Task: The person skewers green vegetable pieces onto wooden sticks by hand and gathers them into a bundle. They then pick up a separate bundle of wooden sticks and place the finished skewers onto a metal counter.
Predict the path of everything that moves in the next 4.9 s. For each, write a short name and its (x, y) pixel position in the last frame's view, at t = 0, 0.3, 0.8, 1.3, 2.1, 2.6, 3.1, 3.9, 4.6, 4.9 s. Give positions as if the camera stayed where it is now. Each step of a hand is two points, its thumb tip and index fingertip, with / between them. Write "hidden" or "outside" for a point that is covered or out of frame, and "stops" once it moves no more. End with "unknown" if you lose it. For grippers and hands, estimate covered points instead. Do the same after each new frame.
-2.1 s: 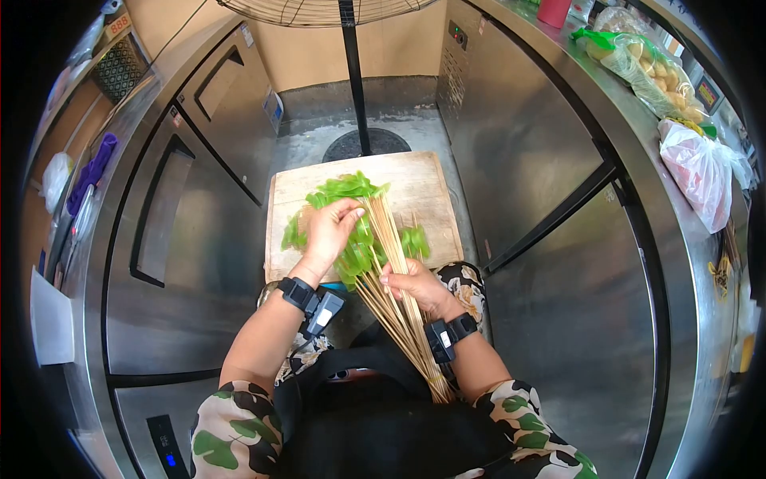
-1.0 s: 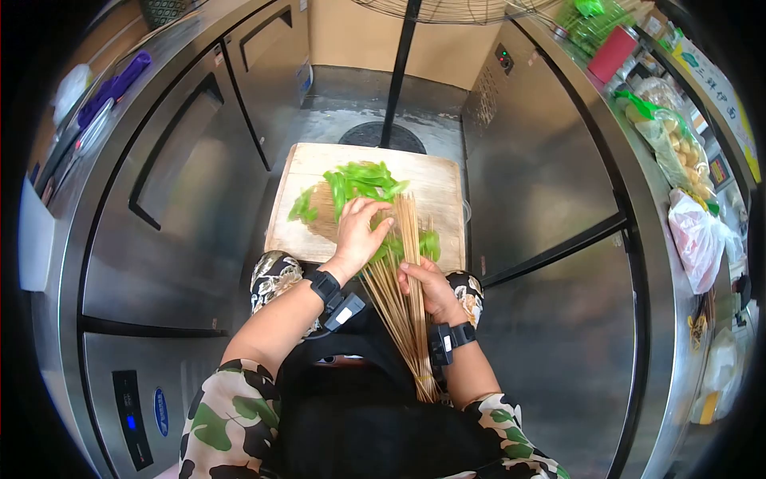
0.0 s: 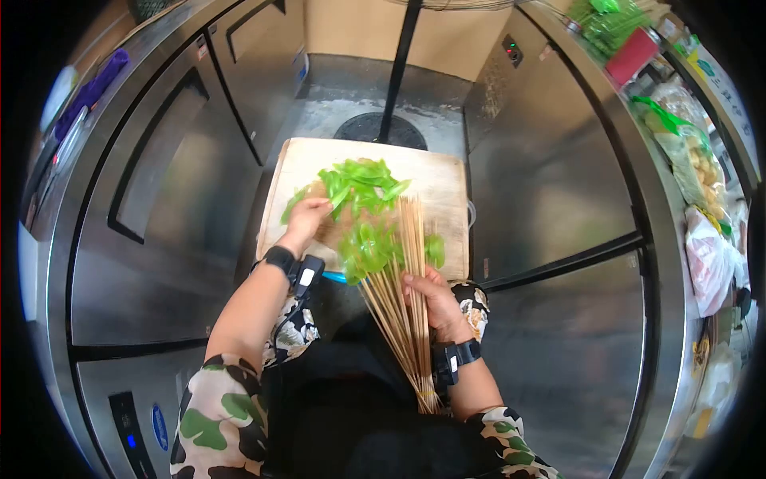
bundle of wooden skewers: (401, 302) (411, 300) (416, 302) (412, 298) (411, 309) (415, 307) (414, 290) (417, 304) (411, 308) (411, 307)
green vegetable slice: (336, 200) (347, 193) (385, 201) (392, 195) (388, 199) (389, 203) (391, 208) (388, 215) stops
left hand: (329, 207)/(328, 205) (333, 197)/(339, 194) (370, 196)/(373, 191) (381, 201)/(383, 184) (385, 195)/(388, 181) (378, 198)/(382, 195) (386, 204)/(389, 199) (384, 199)/(384, 198) stops
right hand: (407, 278)/(405, 274) (409, 282)/(404, 275) (415, 287)/(403, 272) (411, 287)/(406, 281) (405, 286)/(404, 283) (409, 291)/(408, 287) (408, 292)/(408, 291) (408, 291)/(407, 292) (405, 286)/(406, 283) (405, 287)/(406, 284)

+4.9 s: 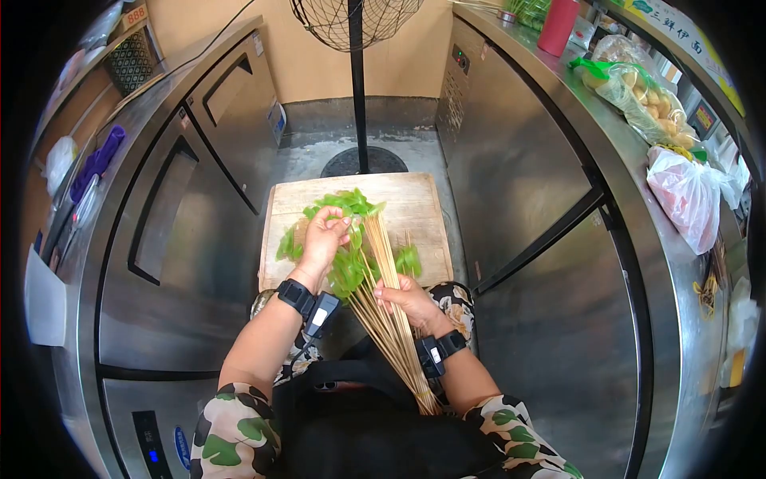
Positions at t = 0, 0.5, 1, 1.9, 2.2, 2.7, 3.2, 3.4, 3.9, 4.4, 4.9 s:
bundle of wooden skewers: (385, 309) (388, 309) (387, 313) (374, 298) (372, 300) (380, 309) (386, 310) stops
green vegetable slice: (356, 234) (368, 255) (371, 257) hidden hidden hidden hidden hidden hidden hidden hidden
green vegetable slice: hidden hidden hidden (314, 221) (315, 223) (325, 223) (351, 222) (355, 220) (358, 217) (357, 221) (360, 227)
left hand: (349, 219)/(344, 217) (366, 247)/(358, 245) (366, 258)/(360, 250) (316, 233)/(308, 232) (315, 234)/(311, 232) (316, 224)/(319, 220) (345, 223)/(344, 210) (350, 222)/(351, 207) (351, 215)/(354, 204) (349, 216)/(353, 215) (352, 219)/(355, 217)

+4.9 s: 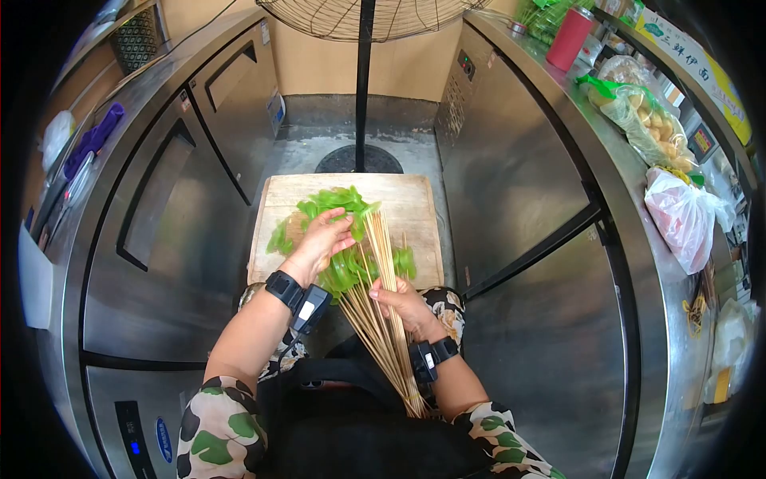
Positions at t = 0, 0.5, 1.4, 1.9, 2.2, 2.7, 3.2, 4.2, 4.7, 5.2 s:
green vegetable slice: (358, 226) (355, 229) (363, 253) (362, 260) (365, 263) hidden hidden hidden hidden hidden
green vegetable slice: hidden hidden hidden hidden (302, 233) (305, 225) (309, 223) (307, 230) (329, 211) (345, 217)
left hand: (351, 218)/(353, 216) (348, 212)/(348, 207) (361, 241)/(355, 239) (357, 249)/(351, 246) (359, 252)/(352, 248) (308, 236)/(299, 236) (307, 233)/(303, 231) (304, 232)/(304, 233) (329, 214)/(328, 208) (344, 218)/(342, 211)

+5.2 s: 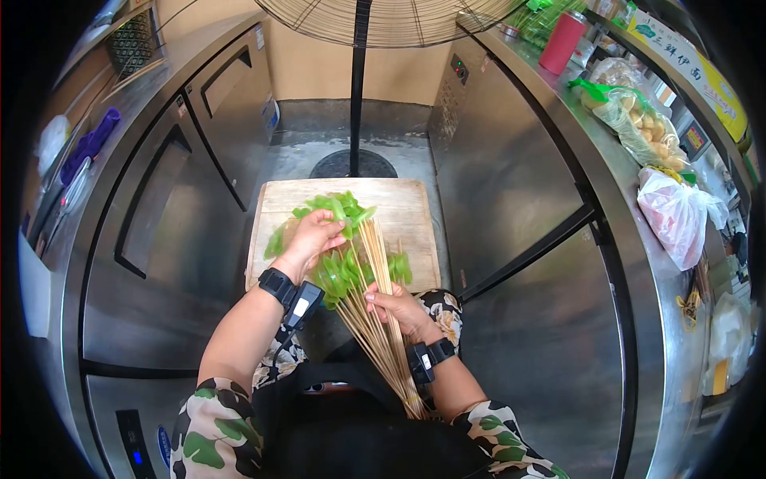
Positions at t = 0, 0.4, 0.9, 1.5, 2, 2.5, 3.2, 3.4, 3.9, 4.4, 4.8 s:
bundle of wooden skewers: (376, 315) (376, 315) (376, 315) (376, 315) (377, 316) (377, 317) (374, 317) (372, 309) (370, 293) (373, 307) (381, 316)
green vegetable slice: (343, 223) (348, 224) (350, 227) (348, 236) (349, 237) (356, 257) (362, 260) hidden hidden hidden hidden
green vegetable slice: hidden hidden hidden hidden hidden hidden (301, 218) (301, 218) (303, 214) (301, 221) (330, 207)
left hand: (342, 224)/(340, 216) (343, 219)/(344, 210) (344, 220)/(348, 219) (345, 228)/(346, 223) (343, 225)/(341, 219) (355, 251)/(350, 248) (358, 259)/(351, 257) (335, 233)/(331, 235) (311, 227)/(300, 225) (305, 230)/(302, 229) (321, 213)/(325, 208)
right hand: (369, 295)/(369, 293) (368, 296)/(368, 294) (367, 297)/(368, 294) (369, 296)/(370, 294) (368, 297)/(369, 294) (370, 296)/(371, 294) (383, 286)/(380, 292) (380, 284)/(380, 293) (378, 278)/(376, 288) (376, 285)/(376, 286) (376, 291)/(376, 289)

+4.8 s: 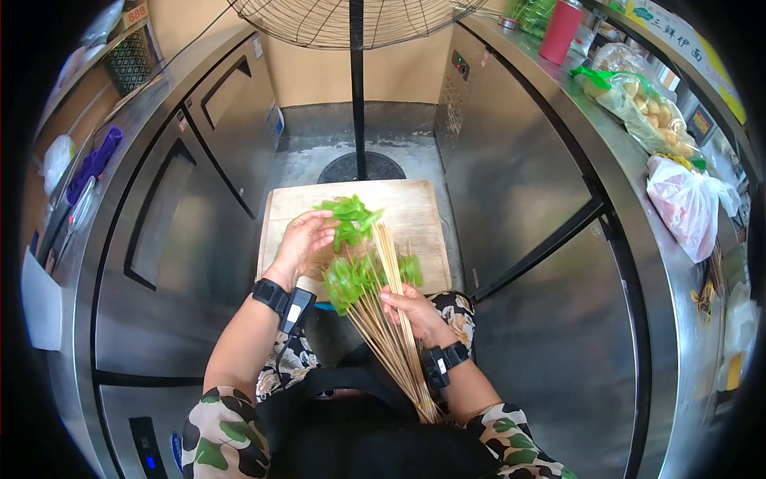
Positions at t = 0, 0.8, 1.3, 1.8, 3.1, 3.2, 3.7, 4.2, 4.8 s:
bundle of wooden skewers: (389, 320) (388, 319) (388, 318) (388, 319) (388, 320) (389, 320) (387, 319) (380, 306) (381, 309)
green vegetable slice: (334, 213) (354, 226) (356, 232) (354, 237) (366, 265) (367, 267) (371, 269) hidden hidden
left hand: (325, 219)/(329, 214) (347, 221)/(349, 214) (345, 229)/(350, 227) (346, 228)/(344, 223) (364, 259)/(358, 256) (365, 260)/(357, 257) (362, 257)/(355, 252) (317, 233)/(304, 233) (307, 236)/(307, 231)

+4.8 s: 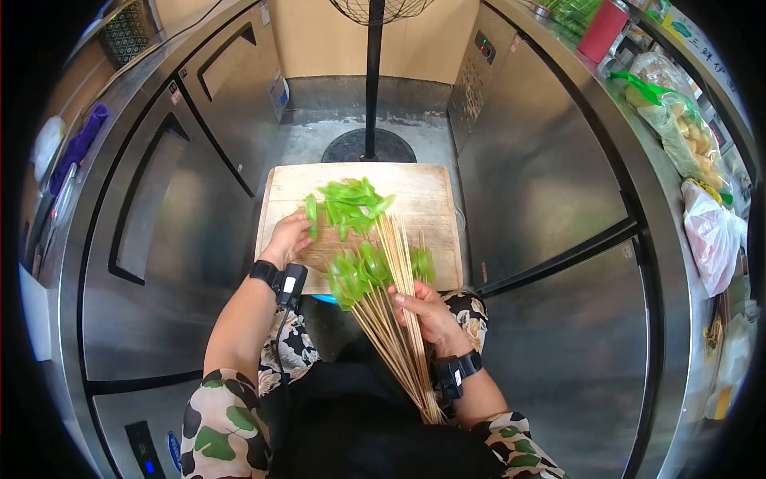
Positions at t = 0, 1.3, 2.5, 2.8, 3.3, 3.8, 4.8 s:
green vegetable slice: (311, 213) (382, 225) (386, 235) (384, 239) (384, 241) (390, 253) (389, 271)
left hand: (311, 223)/(311, 217) (369, 215)/(368, 204) (376, 227)/(380, 228) (375, 217)/(375, 212) (373, 214)/(378, 209) (382, 231)/(385, 221) (381, 249)/(379, 244)

